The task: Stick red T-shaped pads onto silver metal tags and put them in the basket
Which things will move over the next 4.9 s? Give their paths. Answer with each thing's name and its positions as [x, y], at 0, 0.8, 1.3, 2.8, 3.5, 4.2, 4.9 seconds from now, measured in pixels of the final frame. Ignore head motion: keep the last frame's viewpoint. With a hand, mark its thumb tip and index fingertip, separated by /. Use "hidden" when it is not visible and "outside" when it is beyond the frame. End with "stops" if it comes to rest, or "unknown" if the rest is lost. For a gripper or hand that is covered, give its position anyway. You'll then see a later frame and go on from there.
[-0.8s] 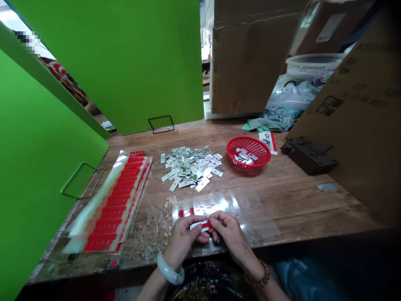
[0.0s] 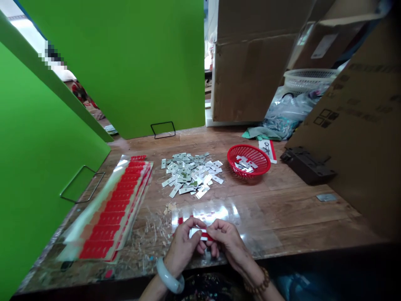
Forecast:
red T-shaped pad: hidden hidden hidden [210, 218] [215, 220] [217, 222] [209, 228]
left hand: [205, 228]/[204, 226] [196, 225]/[200, 217] [201, 229]/[206, 217] [211, 232]/[209, 211] [209, 226]/[207, 210] [171, 191]/[174, 188] [203, 228]/[202, 222]
right hand: [207, 229]/[210, 235] [227, 193]/[227, 192] [217, 215]/[213, 218] [215, 217]/[213, 219] [219, 224]/[221, 227] [221, 224]/[224, 225] [216, 228]/[218, 233]

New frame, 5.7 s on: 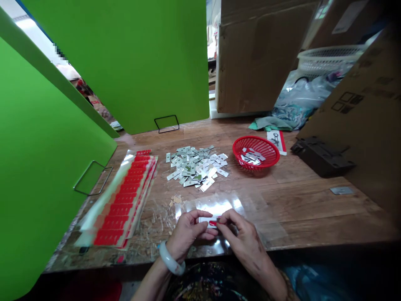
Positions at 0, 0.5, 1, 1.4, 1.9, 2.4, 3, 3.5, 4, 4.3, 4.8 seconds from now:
right hand: [221, 223]/[222, 229] [220, 223]/[221, 229] [219, 223]/[220, 230] [217, 223]/[215, 228] [216, 221]/[216, 226] [218, 216]/[219, 209] [220, 217]/[220, 209] [219, 217]/[219, 211] [218, 217]/[217, 213] [219, 215]/[219, 215] [214, 218]/[214, 222]

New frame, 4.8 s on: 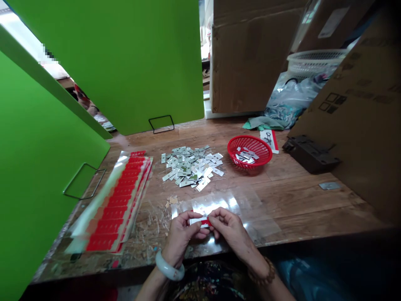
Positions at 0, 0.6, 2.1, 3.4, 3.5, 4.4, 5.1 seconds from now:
red T-shaped pad: hidden hidden [212, 220] [211, 219] [211, 219] [222, 217] [223, 217]
left hand: [205, 221]/[201, 217] [208, 219]/[204, 217] [199, 224]/[204, 210] [215, 227]/[213, 209] [215, 227]/[213, 209] [203, 199]/[204, 193] [202, 187]/[203, 186]
right hand: [210, 217]/[210, 222] [208, 223]/[213, 223] [220, 217]/[216, 222] [219, 216]/[218, 223] [219, 216]/[217, 223] [227, 218]/[230, 221] [228, 216]/[231, 219]

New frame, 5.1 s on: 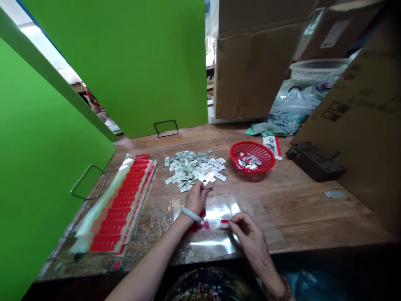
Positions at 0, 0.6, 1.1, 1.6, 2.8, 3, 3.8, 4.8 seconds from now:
silver metal tag: [206, 184] [204, 220] [206, 222] [208, 221] [205, 220] [205, 217] [205, 219] [204, 223]
red T-shaped pad: [225, 222] [214, 222] [211, 222] [212, 222] [210, 220] [209, 218] [211, 219] [210, 221]
left hand: [205, 191]/[206, 191] [207, 224]/[205, 215] [210, 226]/[208, 215] [213, 225]/[210, 215] [212, 219]/[208, 215] [210, 217]/[207, 214] [211, 218]/[206, 214] [211, 221]/[206, 220]
right hand: [230, 221]/[233, 224] [220, 220]/[223, 224] [218, 222]/[220, 227] [218, 222]/[219, 227] [217, 222]/[216, 226] [215, 222]/[215, 225] [215, 216]/[215, 222] [216, 218]/[216, 216]

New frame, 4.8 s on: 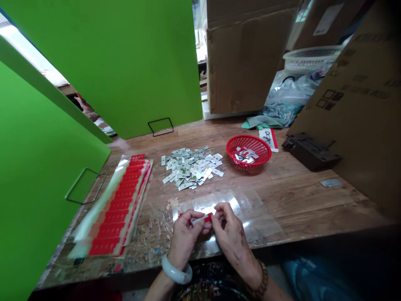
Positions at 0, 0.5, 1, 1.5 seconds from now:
silver metal tag: [202, 220] [201, 222] [200, 225] [203, 231]
red T-shaped pad: [208, 218] [207, 220] [207, 224] [211, 231]
left hand: [209, 218]/[204, 217] [207, 220]/[202, 219] [205, 223]/[201, 220] [210, 228]/[205, 225]
right hand: [214, 214]/[214, 212] [213, 217]/[213, 216] [213, 222]/[209, 220] [214, 218]/[214, 231]

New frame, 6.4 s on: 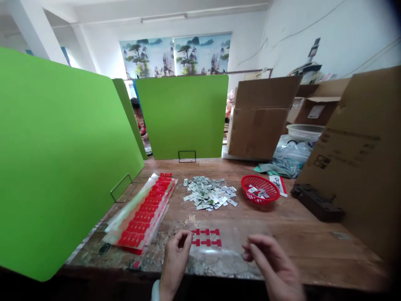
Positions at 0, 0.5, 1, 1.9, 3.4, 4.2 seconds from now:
left hand: [192, 232]/[194, 236] [196, 256]/[199, 244] [204, 251]/[210, 235] [201, 186]/[197, 182] [219, 240]/[218, 225] [220, 240]/[218, 225]

